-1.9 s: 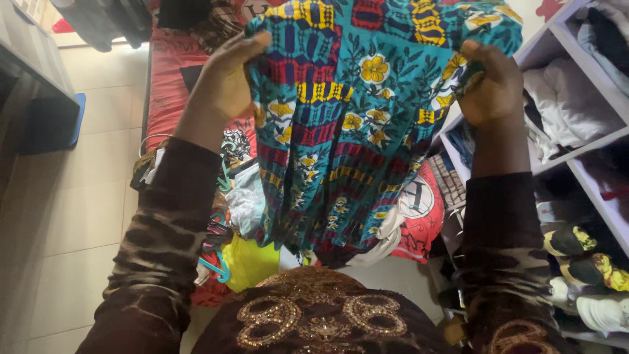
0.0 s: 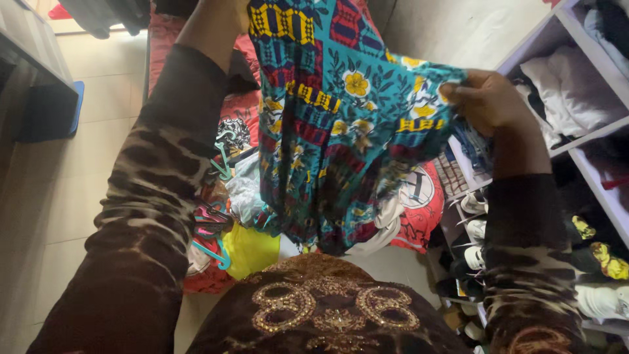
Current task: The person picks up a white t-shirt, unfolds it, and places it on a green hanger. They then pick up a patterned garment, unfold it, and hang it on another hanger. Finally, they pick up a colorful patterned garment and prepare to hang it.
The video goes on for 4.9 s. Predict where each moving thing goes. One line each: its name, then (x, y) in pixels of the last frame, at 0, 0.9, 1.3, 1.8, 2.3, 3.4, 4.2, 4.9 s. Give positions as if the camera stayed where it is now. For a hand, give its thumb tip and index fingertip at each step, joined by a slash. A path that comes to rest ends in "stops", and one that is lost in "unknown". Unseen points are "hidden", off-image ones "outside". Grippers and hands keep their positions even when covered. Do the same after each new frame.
teal floral patterned garment: (339, 128) (357, 119) (350, 126) (359, 122) (371, 102) (378, 129) (378, 135) (388, 211)
left hand: (288, 7)/outside (296, 50)/(294, 40) (277, 36)/(273, 23) (270, 34)/(268, 10) outside (278, 5)/outside (273, 62)/(266, 40) (311, 117)/(310, 97)
right hand: (440, 82)/(436, 86) (483, 75)/(479, 65) (478, 69)/(493, 47) (488, 55)/(501, 41) (559, 10)/outside (573, 43)/(564, 47) (544, 65)/(539, 64) (588, 206)/(587, 202)

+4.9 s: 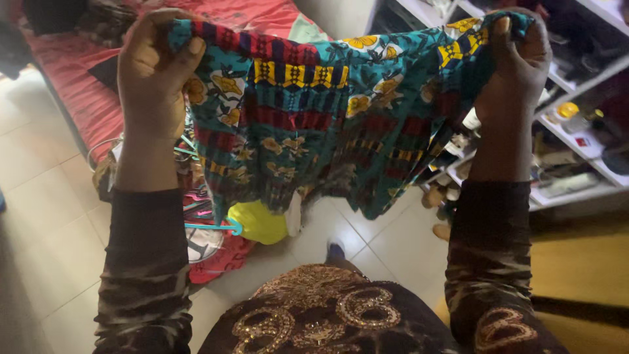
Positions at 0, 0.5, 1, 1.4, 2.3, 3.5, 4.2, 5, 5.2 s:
teal floral patterned garment: (329, 113) (374, 196) (408, 242) (423, 232) (393, 274) (395, 253) (384, 250) (372, 220) (369, 229)
left hand: (201, 44)/(188, 21) (266, 140)/(271, 125) (380, 258)/(387, 205) (373, 246)/(396, 227) (390, 213)/(418, 185) (417, 189)/(433, 148) (394, 169)/(406, 146) (384, 145)/(384, 126) (377, 155)/(379, 132)
right hand: (503, 22)/(502, 19) (529, 90)/(529, 82) (533, 114)/(524, 109) (569, 110)/(551, 103) (457, 146)/(423, 145) (441, 182)/(430, 143) (442, 161)/(441, 145) (417, 232)/(413, 192) (412, 225)/(403, 198)

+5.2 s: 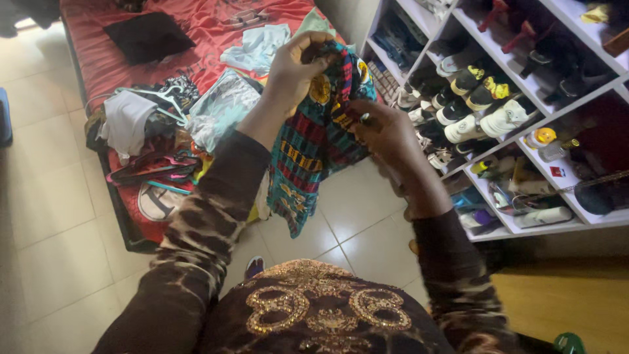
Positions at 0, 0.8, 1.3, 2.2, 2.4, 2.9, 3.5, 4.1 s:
teal floral patterned garment: (314, 133) (338, 160) (360, 162) (353, 177) (353, 173) (347, 160) (336, 165) (328, 166)
left hand: (330, 63)/(333, 42) (304, 105)/(306, 87) (309, 121)/(316, 101) (336, 135)/(385, 123) (338, 137)/(358, 136) (345, 127)/(360, 114) (348, 103)/(360, 97) (377, 86)/(359, 82)
right hand: (350, 128)/(348, 107) (375, 150)/(386, 132) (401, 143)/(413, 134) (400, 123)/(415, 115) (393, 123)/(412, 105) (395, 135)/(404, 116) (369, 120)/(391, 110) (350, 121)/(374, 93)

